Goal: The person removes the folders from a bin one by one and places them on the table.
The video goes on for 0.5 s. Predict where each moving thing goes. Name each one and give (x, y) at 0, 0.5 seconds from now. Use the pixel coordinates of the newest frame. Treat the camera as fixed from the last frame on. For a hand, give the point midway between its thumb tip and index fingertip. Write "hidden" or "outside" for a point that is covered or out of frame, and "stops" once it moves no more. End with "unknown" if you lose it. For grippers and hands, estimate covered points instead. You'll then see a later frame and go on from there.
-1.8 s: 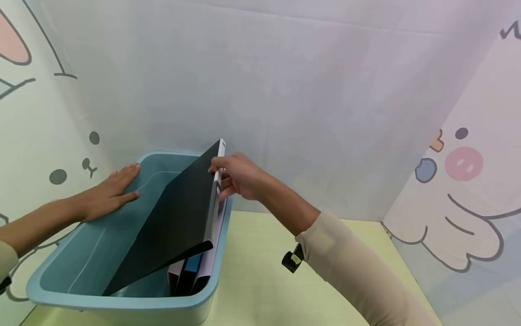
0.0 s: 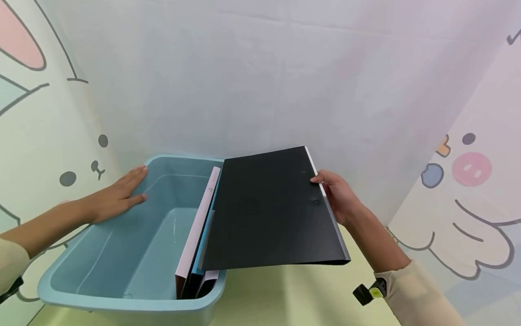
black folder: (270, 209) (289, 213)
right hand: (310, 183) (328, 188)

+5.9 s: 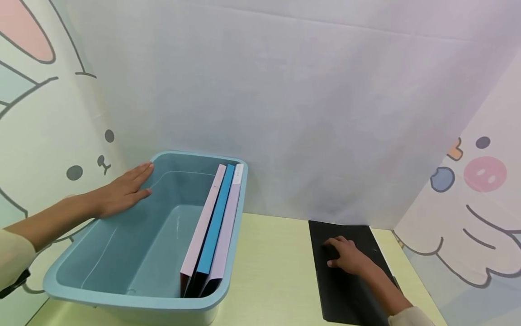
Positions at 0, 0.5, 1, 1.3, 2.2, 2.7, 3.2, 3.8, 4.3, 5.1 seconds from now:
black folder: (355, 272) (372, 274) (381, 275) (381, 276) (392, 302) stops
right hand: (327, 257) (347, 260) (356, 261) (356, 259) (340, 220) (326, 195) (304, 183) (284, 178) (259, 181) (223, 188)

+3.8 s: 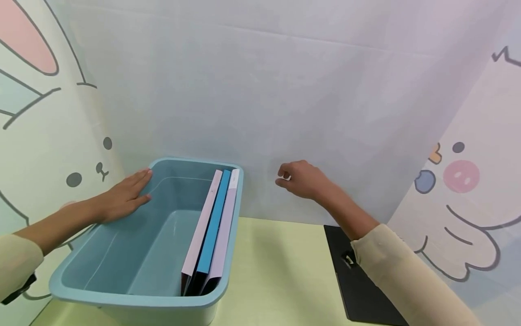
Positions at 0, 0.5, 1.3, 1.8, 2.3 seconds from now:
pink folder: (202, 223) (202, 223) (202, 223) (199, 223) (191, 229)
right hand: (278, 182) (254, 184) (220, 192) (206, 198) (198, 189)

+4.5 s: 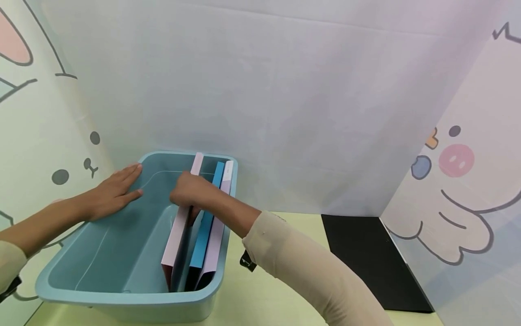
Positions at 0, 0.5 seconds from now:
pink folder: (182, 220) (188, 211)
right hand: (174, 196) (182, 188)

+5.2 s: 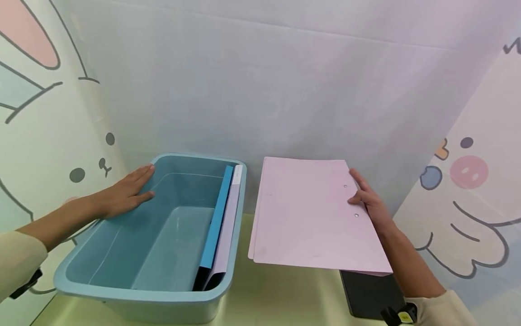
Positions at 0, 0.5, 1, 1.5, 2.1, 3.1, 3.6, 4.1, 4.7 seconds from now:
pink folder: (313, 214) (323, 220) (325, 228) (325, 242) (326, 258) (329, 265) stops
right hand: (354, 184) (362, 193) (362, 200) (360, 211) (359, 227) (360, 247) (361, 252) (360, 253) (307, 259)

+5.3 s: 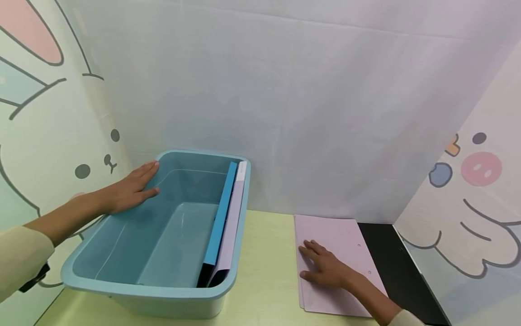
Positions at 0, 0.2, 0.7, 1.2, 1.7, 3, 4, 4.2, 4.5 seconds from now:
pink folder: hidden (340, 264) (350, 266) (361, 267) (364, 267) stops

